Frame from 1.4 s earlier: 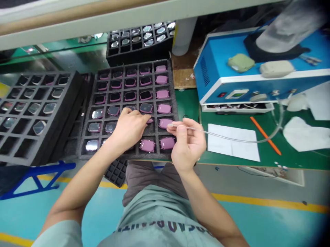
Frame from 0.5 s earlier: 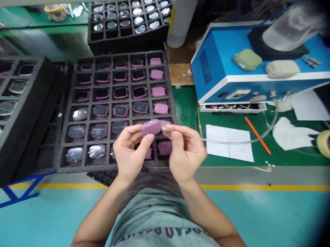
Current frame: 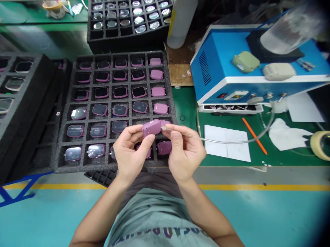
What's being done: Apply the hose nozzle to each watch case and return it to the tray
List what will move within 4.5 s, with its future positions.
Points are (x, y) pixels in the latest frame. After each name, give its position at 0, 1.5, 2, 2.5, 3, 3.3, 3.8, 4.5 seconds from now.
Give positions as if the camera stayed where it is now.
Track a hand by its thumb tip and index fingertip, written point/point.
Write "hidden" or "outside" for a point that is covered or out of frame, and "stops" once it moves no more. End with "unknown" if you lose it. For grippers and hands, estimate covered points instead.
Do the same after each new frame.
clear hose with nozzle: (233, 143) (238, 135) (238, 136) (235, 139) (237, 137) (239, 137) (243, 144) (257, 124)
purple watch case: (152, 128) (149, 126) (150, 125) (150, 128) (150, 126) (150, 125) (145, 134) (148, 128)
left hand: (155, 135)/(145, 128) (153, 132)/(143, 125) (154, 132)/(143, 126) (154, 134)/(145, 129) (153, 133)/(143, 126) (153, 133)/(144, 127) (142, 138)/(141, 126) (150, 131)/(144, 126)
right hand: (174, 131)/(172, 128) (173, 127)/(168, 125) (172, 127)/(169, 124) (171, 129)/(167, 127) (171, 128)/(169, 126) (171, 128)/(168, 125) (175, 133)/(172, 129) (186, 111)/(180, 109)

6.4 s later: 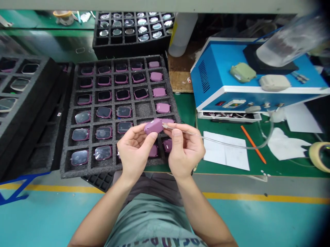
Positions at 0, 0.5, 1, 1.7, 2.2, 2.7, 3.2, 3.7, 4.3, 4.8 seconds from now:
clear hose with nozzle: (233, 145) (233, 146) (236, 144) (240, 140) (241, 140) (240, 141) (241, 141) (241, 141) (242, 141) (248, 154)
purple watch case: (153, 127) (154, 127) (154, 127) (153, 125) (153, 125) (154, 125) (154, 125) (154, 125) (155, 125) (143, 112)
left hand: (159, 132)/(150, 125) (159, 133)/(151, 124) (159, 134)/(151, 124) (157, 131)/(147, 122) (158, 132)/(149, 123) (159, 133)/(150, 124) (160, 132)/(149, 124) (160, 132)/(149, 124) (159, 134)/(150, 125) (141, 114)/(142, 107)

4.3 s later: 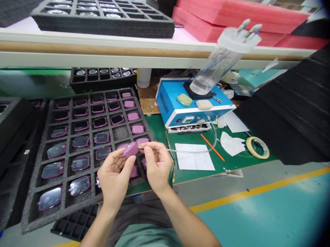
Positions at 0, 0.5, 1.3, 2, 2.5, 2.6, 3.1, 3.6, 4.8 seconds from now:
clear hose with nozzle: (193, 152) (198, 161) (195, 162) (189, 157) (186, 157) (186, 157) (187, 157) (187, 153) (189, 153)
purple watch case: (131, 150) (122, 138) (120, 137) stops
purple watch case: (117, 119) (117, 119) (123, 150) (126, 153) (125, 154) (125, 154) (125, 154) (126, 151) (127, 152)
left hand: (136, 157)/(127, 150) (120, 140)/(121, 133) (127, 148)/(122, 139) (130, 154)/(122, 150) (130, 155)/(123, 150) stops

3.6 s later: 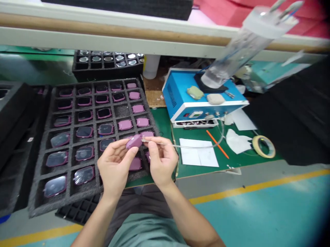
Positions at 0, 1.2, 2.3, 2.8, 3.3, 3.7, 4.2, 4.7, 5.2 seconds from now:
clear hose with nozzle: (197, 148) (200, 148) (202, 149) (205, 150) (206, 148) (205, 155) (200, 153) stops
purple watch case: (134, 142) (135, 143) (135, 143) (121, 113) stops
purple watch case: (119, 97) (119, 97) (119, 97) (119, 97) (122, 98) (132, 142) (134, 143) stops
left hand: (139, 146)/(130, 140) (139, 147)/(131, 141) (138, 147)/(130, 142) (120, 107)/(122, 108) (128, 102)/(128, 100) (137, 145)/(127, 135) (140, 147)/(132, 141) (141, 147)/(133, 141) (142, 149)/(134, 142)

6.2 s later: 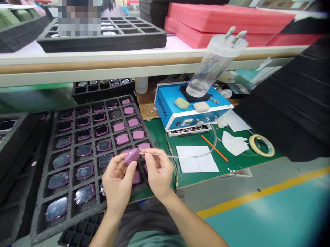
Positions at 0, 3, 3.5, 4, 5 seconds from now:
clear hose with nozzle: (192, 157) (191, 148) (194, 162) stops
purple watch case: (132, 156) (116, 116) stops
purple watch case: hidden hidden (128, 156) (134, 156) (135, 156)
right hand: (147, 155)/(144, 152) (152, 143)/(149, 139) (151, 157)/(149, 155) stops

